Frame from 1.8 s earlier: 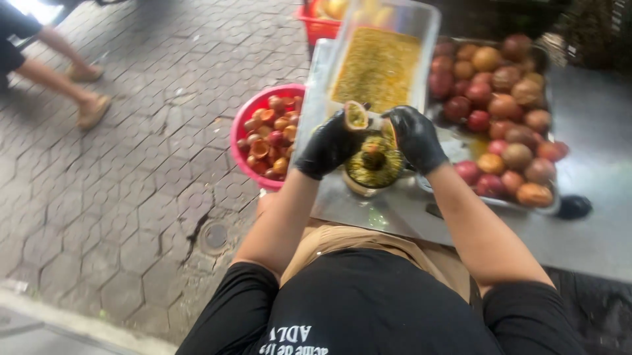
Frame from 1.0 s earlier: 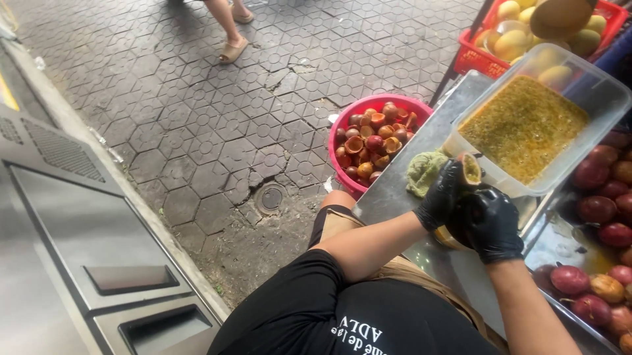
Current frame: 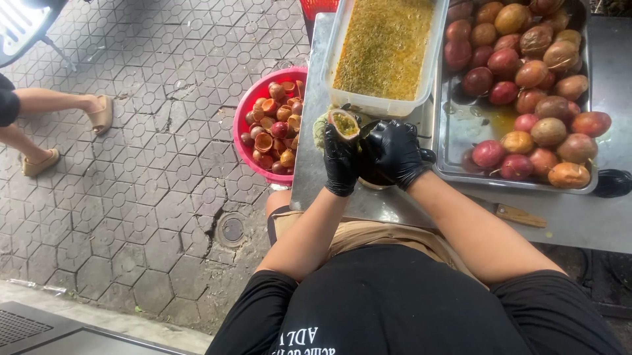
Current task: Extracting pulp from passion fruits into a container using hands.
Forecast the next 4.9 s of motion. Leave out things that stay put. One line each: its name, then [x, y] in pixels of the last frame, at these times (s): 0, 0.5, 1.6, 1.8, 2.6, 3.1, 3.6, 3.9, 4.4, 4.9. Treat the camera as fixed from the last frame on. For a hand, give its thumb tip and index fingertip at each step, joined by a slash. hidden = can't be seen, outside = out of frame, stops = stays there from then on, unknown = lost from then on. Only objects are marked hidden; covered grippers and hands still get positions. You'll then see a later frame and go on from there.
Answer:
large red passion fruit: [457, 54] [457, 54] [457, 54] [457, 54] [457, 54] [457, 54] [457, 54] [457, 54] [463, 58] [499, 50]
left hand: [327, 130]/[344, 116] [350, 136]/[339, 120] [329, 128]/[339, 112] [344, 119]/[349, 101] [408, 154]/[404, 146] [413, 155]/[406, 149] [396, 153]/[395, 145] [402, 153]/[398, 145] [413, 155]/[409, 148] [426, 151]/[412, 149]
right hand: [359, 150]/[365, 139] [362, 148]/[366, 141] [356, 146]/[366, 140] [399, 115]/[394, 115] [258, 66]/[271, 48] [361, 75]/[358, 57] [524, 37]/[519, 44] [457, 74]/[463, 54] [455, 66]/[467, 28] [490, 57]/[535, 19]

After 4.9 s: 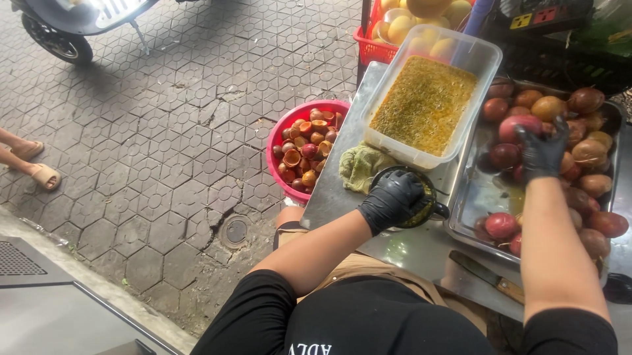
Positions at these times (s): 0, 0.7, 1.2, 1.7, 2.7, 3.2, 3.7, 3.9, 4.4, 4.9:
large red passion fruit: [519, 128] [524, 184] [519, 181] [488, 191] [401, 180] [388, 192] [372, 170] [360, 164] stops
left hand: [428, 202]/[416, 197] [419, 200]/[419, 195] [353, 111]/[375, 122] [282, 101]/[305, 116] [403, 166]/[399, 178] [380, 169]/[397, 171] [362, 157]/[377, 157] [339, 152]/[362, 149] [333, 158]/[354, 150] [336, 157]/[355, 151]
right hand: [510, 132]/[559, 110] [549, 184]/[527, 174] [554, 187]/[529, 182] [495, 185]/[502, 172] [418, 163]/[411, 164] [382, 204]/[376, 183] [410, 173]/[413, 165] [374, 191]/[377, 178] [357, 194]/[363, 187] [361, 188]/[368, 185]

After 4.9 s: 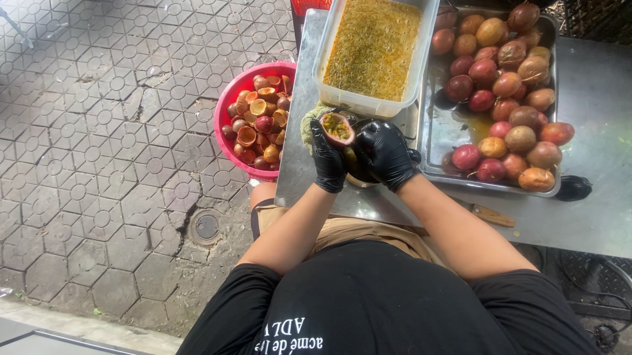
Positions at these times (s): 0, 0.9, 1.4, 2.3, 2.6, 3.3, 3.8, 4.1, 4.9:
large red passion fruit: [338, 129] [335, 129] [334, 126] hidden hidden hidden [380, 152] [381, 153] [378, 144]
red passion fruit half: hidden hidden hidden [410, 93] [304, 98] hidden hidden hidden hidden
pinkish red passion fruit: [466, 158] [466, 158] [466, 158] [466, 158] [466, 158] [466, 158] [466, 158] [455, 160] [485, 121]
left hand: [313, 125]/[331, 114] [311, 126]/[329, 114] [310, 123]/[329, 112] [407, 153]/[394, 146] [400, 150]/[395, 142] [406, 152]/[389, 147] [386, 153]/[385, 149] [395, 157]/[383, 152] [392, 156]/[387, 149]
right hand: [351, 151]/[358, 147] [357, 145]/[362, 144] [355, 140]/[361, 141] [409, 85]/[414, 59] [298, 90]/[294, 79] [344, 60]/[335, 47] [492, 98]/[487, 91] [457, 167]/[446, 148] [469, 130]/[484, 105]

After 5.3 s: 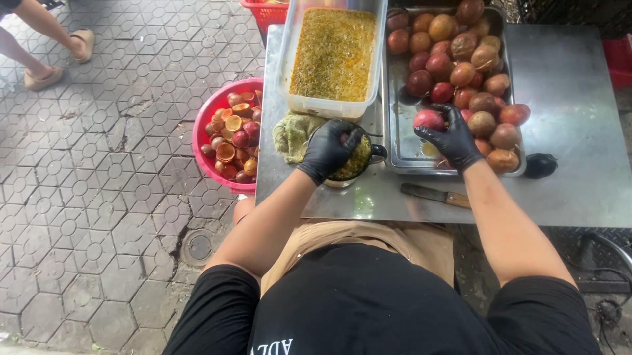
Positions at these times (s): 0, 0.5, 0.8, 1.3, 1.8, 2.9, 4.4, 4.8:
large red passion fruit: [345, 138] [230, 128] hidden hidden hidden hidden hidden hidden
pinkish red passion fruit: [429, 122] [437, 130] [429, 120] [341, 139] [350, 128] [351, 121] [304, 134] [304, 135]
left hand: [358, 137]/[352, 135] [201, 120]/[221, 112] [210, 141]/[225, 140] [339, 135]/[345, 125] [349, 132]/[347, 110] [330, 114]/[338, 107] [297, 137]/[300, 123] [299, 138]/[300, 123]
right hand: [417, 133]/[432, 108] [440, 133]/[439, 129] [434, 120]/[435, 105] [337, 153]/[342, 124] [343, 147]/[348, 118] [338, 127]/[344, 105] [322, 154]/[323, 140] [321, 156]/[320, 142]

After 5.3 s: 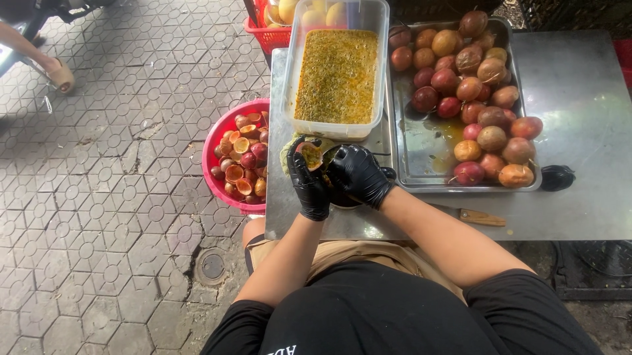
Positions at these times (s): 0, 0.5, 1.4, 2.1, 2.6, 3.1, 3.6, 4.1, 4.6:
dark purple passion fruit: [425, 100] [425, 100] [425, 100] [425, 100] [425, 100] [425, 100] [425, 100] [425, 100] [410, 105]
left hand: [301, 157]/[305, 142] [296, 155]/[303, 139] [307, 146]/[304, 131] [371, 173]/[364, 171] [362, 168]/[360, 154] [368, 170]/[367, 158] [355, 168]/[354, 159] stops
right hand: [328, 180]/[329, 169] [328, 176]/[332, 171] [326, 165]/[330, 157] [313, 112]/[306, 104] [237, 100]/[251, 89] [363, 96]/[352, 86] [450, 127]/[451, 125] [415, 106]/[404, 93] [412, 112]/[409, 93]

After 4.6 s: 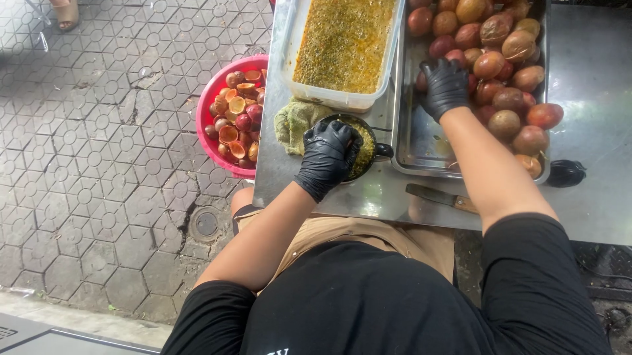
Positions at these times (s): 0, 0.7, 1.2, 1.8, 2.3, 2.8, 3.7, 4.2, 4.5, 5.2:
dark purple passion fruit: [425, 81] [445, 109] [433, 123] [349, 147] [351, 139] [347, 130] [310, 129] [308, 134] [309, 135] hidden
purple passion fruit half: hidden hidden hidden hidden hidden hidden hidden hidden [340, 147] [391, 104]
left hand: [357, 144]/[353, 135] [285, 88]/[305, 86] [222, 94]/[242, 95] [354, 147]/[360, 121] [356, 151]/[348, 115] [315, 124]/[330, 106] [297, 124]/[309, 106] [297, 133]/[309, 115] [298, 133]/[310, 115] [362, 150]/[363, 131]
right hand: [425, 89]/[425, 67] [465, 102]/[457, 96] [427, 146]/[430, 124] [348, 162]/[361, 127] [377, 123]/[368, 111] [392, 99]/[368, 103] [336, 152]/[333, 136] [314, 157]/[319, 152] [328, 146]/[332, 141] [371, 99]/[367, 93]

